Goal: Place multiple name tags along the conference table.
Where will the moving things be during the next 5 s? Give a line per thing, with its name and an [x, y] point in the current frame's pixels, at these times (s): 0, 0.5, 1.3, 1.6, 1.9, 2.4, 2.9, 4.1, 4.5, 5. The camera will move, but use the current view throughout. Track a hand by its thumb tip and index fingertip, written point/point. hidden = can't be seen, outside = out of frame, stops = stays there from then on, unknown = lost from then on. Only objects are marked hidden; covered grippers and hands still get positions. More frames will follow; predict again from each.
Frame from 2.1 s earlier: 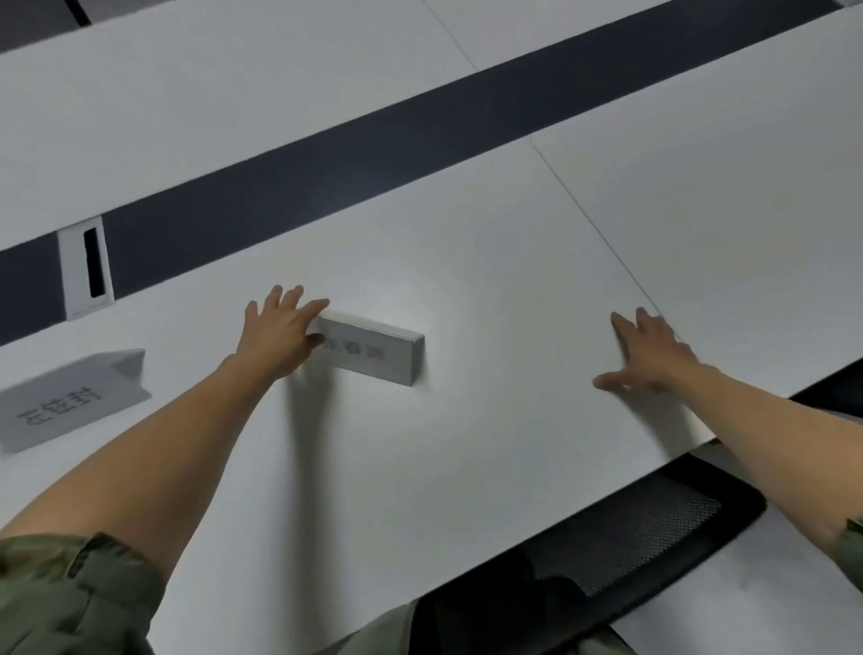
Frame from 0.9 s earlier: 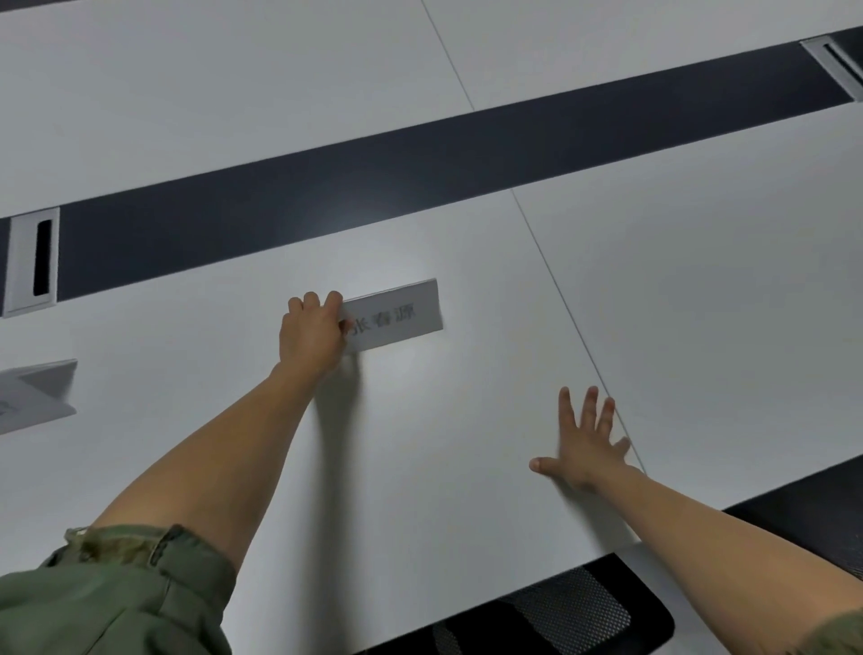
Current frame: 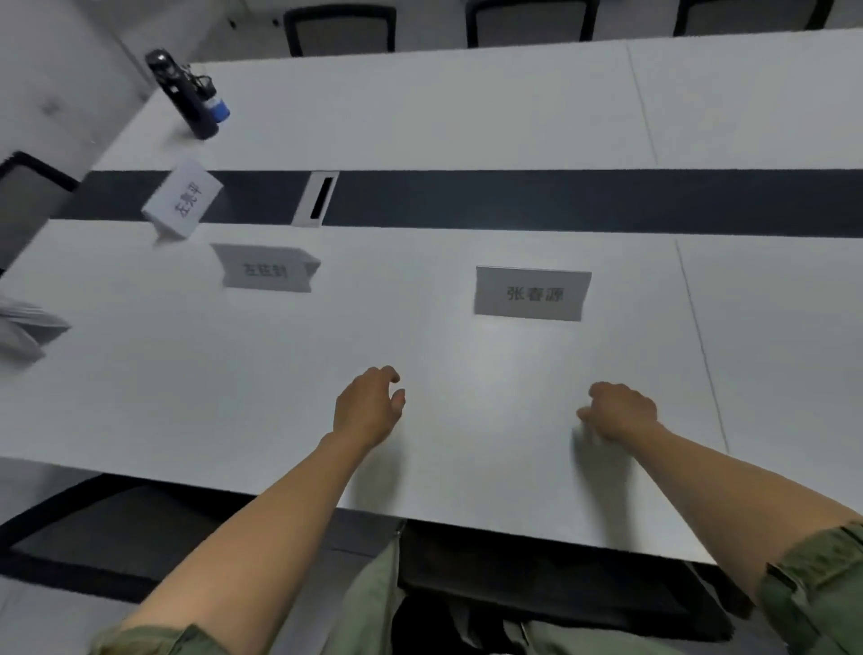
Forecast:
white folded name tag 左铉封: [19, 325] [19, 325] [19, 325] [19, 325] [19, 325] [19, 315] [9, 280] [102, 331] [120, 486] outside
left hand: [399, 386]/[394, 374] [126, 500]/[132, 483] outside outside outside outside outside outside outside outside/[86, 626]
right hand: [588, 415]/[597, 410] [303, 410]/[315, 389] outside/[6, 406] outside outside outside outside [30, 346]/[46, 351] [33, 531]/[50, 537] outside

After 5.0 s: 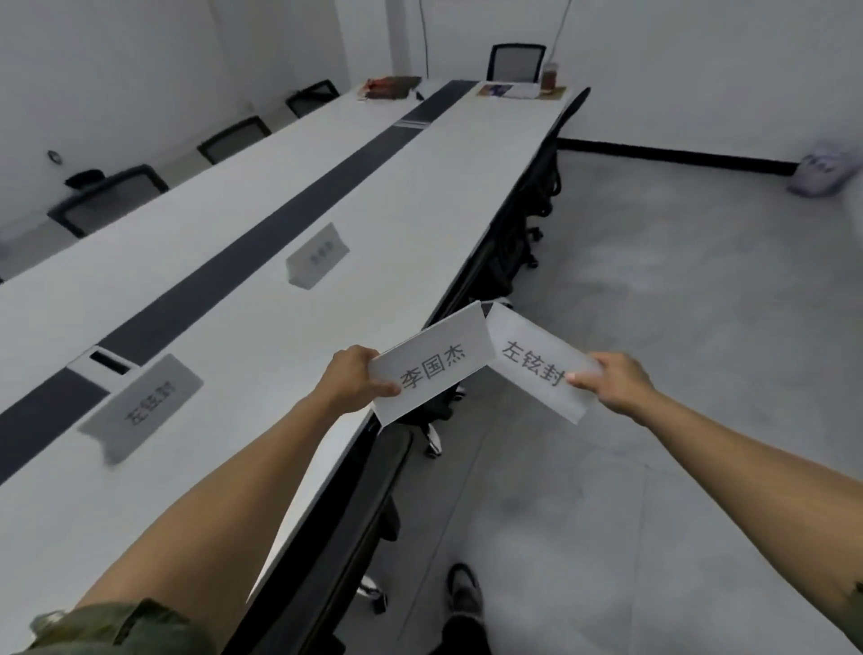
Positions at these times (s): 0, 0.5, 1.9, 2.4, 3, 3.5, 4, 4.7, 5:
white folded name tag 左铉封: [541, 362] [609, 236] [550, 87] [502, 108] [471, 130] stops
white folded name tag 李国杰: [431, 365] [511, 220] [502, 117] [475, 126] [462, 136] [458, 145] [458, 143] [443, 145] [434, 159]
left hand: [398, 390]/[385, 379] [486, 229]/[477, 226] [499, 119]/[490, 121] [475, 130]/[468, 133] [463, 139]/[457, 141] [463, 144]/[452, 150] [458, 142]/[446, 150] [432, 144]/[429, 145] [422, 157]/[418, 159]
right hand: [565, 376]/[570, 375] [631, 248]/[635, 252] [565, 84]/[563, 83] [515, 99]/[511, 100] [484, 120]/[478, 121] [478, 145]/[470, 144] [478, 145]/[472, 146] [472, 150]/[466, 143] [472, 161]/[466, 151]

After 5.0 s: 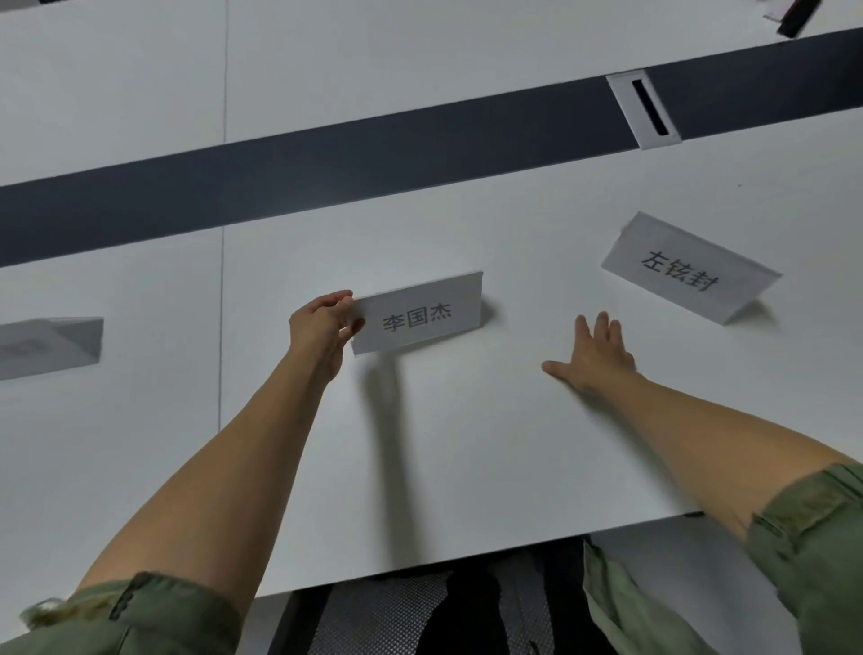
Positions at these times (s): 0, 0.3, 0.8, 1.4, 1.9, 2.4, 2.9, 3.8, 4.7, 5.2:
white folded name tag 左铉封: [688, 269] [688, 269] [688, 269] [688, 269] [688, 269] [688, 269] [699, 265] [845, 226] [835, 208] [848, 202]
white folded name tag 李国杰: [417, 313] [413, 290] stops
left hand: [353, 308]/[354, 300] [350, 280]/[354, 272] [347, 275]/[350, 269] [370, 373]/[371, 372] [571, 402]/[571, 401] [724, 389]/[705, 388] [673, 350]/[652, 340] [737, 351]/[675, 295] stops
right hand: [542, 363]/[587, 315] [542, 363]/[586, 315] [543, 363]/[586, 314] [550, 364]/[584, 316] [716, 341]/[716, 342] [839, 285]/[830, 267] [772, 268]/[769, 262] outside [840, 192]/[809, 178] [836, 192]/[808, 182]

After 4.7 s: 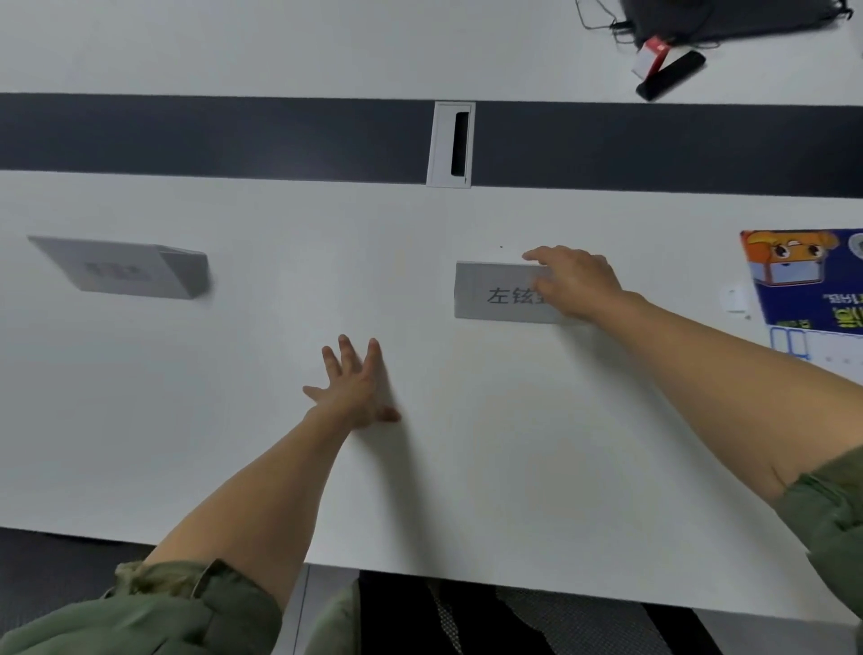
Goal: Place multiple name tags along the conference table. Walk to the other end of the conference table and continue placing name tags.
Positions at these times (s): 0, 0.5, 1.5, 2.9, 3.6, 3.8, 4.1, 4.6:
white folded name tag 左铉封: [515, 293] [516, 293] [534, 282] stops
left hand: [400, 419]/[373, 342] [399, 419]/[372, 339] [171, 544]/[170, 511] outside outside outside outside outside
right hand: [540, 277]/[528, 255] [536, 276]/[527, 259] [354, 448]/[358, 415] outside outside outside outside outside

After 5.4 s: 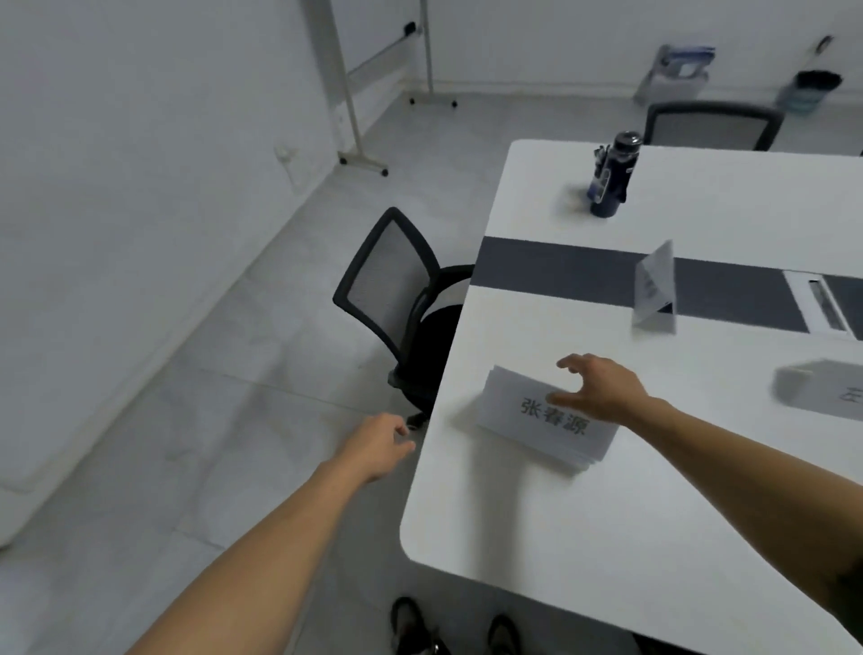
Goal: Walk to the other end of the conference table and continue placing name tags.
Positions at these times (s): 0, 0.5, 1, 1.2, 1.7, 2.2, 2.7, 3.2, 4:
white folded name tag 张春源: [549, 416] [541, 416] [537, 421] [538, 418] [606, 477] outside hidden hidden hidden
left hand: [413, 441]/[404, 434] [457, 398]/[461, 381] [471, 433]/[481, 392] [474, 439]/[484, 397] [471, 460]/[474, 446] outside outside unknown
right hand: [543, 400]/[557, 367] [552, 417]/[573, 388] [559, 421]/[573, 396] [558, 419]/[575, 393] [620, 505]/[639, 483] outside unknown

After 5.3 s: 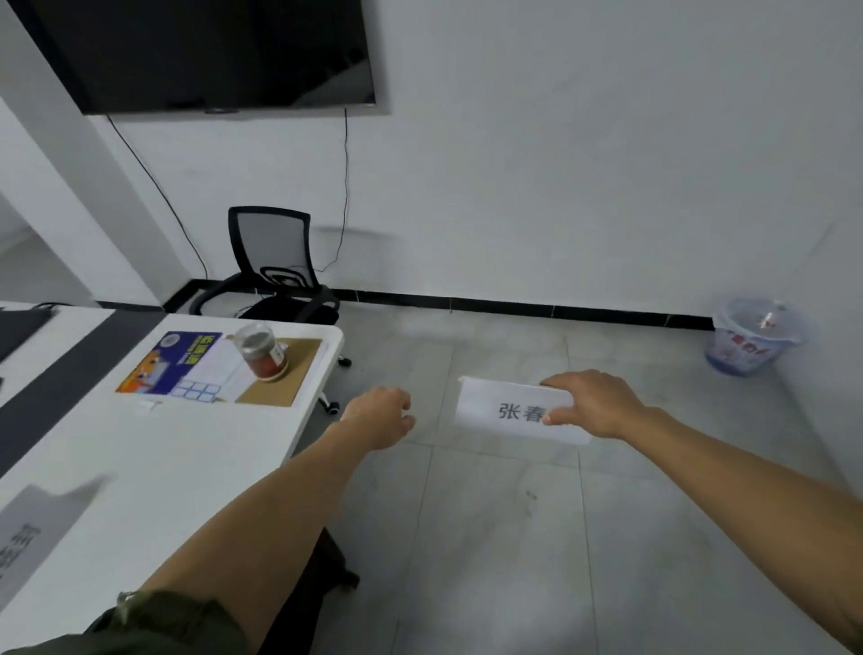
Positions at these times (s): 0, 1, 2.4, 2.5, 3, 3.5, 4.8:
white folded name tag 张春源: [522, 411] [357, 237] [125, 273] [100, 286] [25, 367] [23, 402] [3, 417]
left hand: [412, 415]/[405, 404] [309, 270]/[305, 279] [147, 336]/[139, 351] [126, 351]/[117, 366] [88, 391]/[73, 418] [91, 393]/[81, 423] [91, 394]/[86, 424]
right hand: [542, 418]/[537, 395] [365, 232]/[356, 228] [130, 264]/[121, 267] [103, 276]/[93, 280] [19, 357]/outside [6, 393]/outside outside

